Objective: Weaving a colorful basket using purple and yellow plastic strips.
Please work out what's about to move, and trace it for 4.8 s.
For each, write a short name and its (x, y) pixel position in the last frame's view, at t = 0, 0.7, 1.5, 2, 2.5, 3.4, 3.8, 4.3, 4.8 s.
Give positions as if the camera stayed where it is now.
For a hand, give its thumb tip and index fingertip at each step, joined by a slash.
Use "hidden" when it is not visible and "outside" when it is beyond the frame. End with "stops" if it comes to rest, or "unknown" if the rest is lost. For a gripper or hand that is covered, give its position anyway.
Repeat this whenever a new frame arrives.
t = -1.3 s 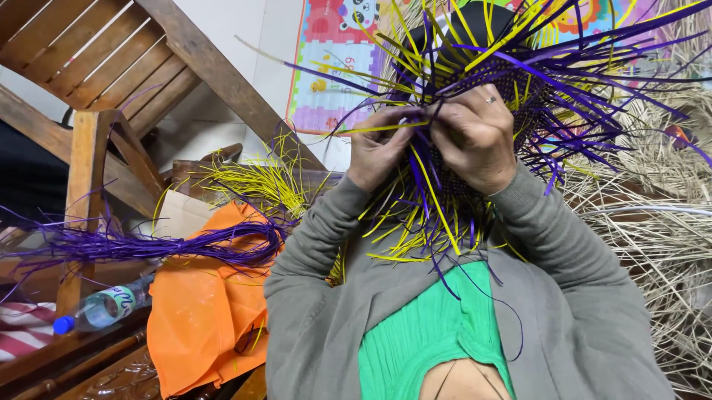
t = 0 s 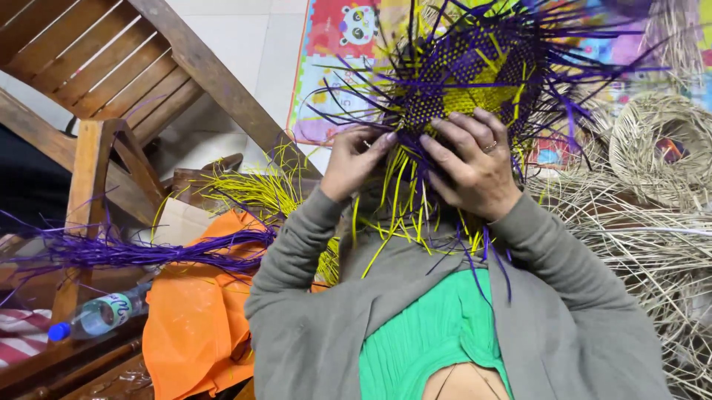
purple and yellow woven basket: (467, 89) (473, 95) (481, 104) (487, 97) (492, 93) (492, 96) (491, 95) (496, 96) (499, 96)
left hand: (391, 139)/(395, 136) (379, 149)/(385, 139) (405, 147)/(406, 146) (415, 144)/(423, 140) (419, 147)/(430, 139) (412, 147)/(420, 135) (416, 139)/(414, 123) (418, 143)/(417, 131) (415, 139)/(413, 134)
right hand: (426, 172)/(423, 141) (426, 180)/(425, 145) (457, 205)/(453, 158) (439, 146)/(430, 138) (439, 150)/(429, 142) (433, 140)/(433, 129) (428, 138)/(426, 127) (430, 139)/(425, 132) (428, 136)/(424, 123)

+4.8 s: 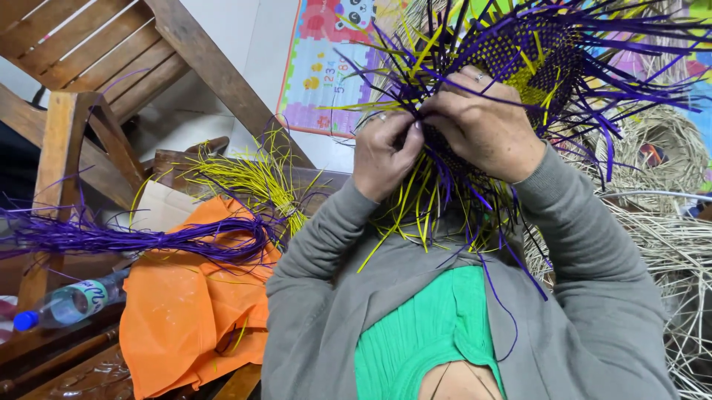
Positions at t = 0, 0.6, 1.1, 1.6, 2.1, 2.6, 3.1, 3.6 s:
left hand: (417, 126)/(415, 121) (416, 126)/(412, 123) (423, 128)/(423, 128) (427, 128)/(424, 125) (424, 131)/(425, 121) (429, 122)/(429, 121) (424, 119)/(427, 111) (444, 151)/(447, 136)
right hand: (432, 122)/(428, 109) (435, 135)/(434, 121) (446, 138)/(444, 132) (433, 112)/(431, 101) (439, 123)/(432, 95) (440, 107)/(435, 99) (451, 150)/(444, 141) (491, 177)/(489, 167)

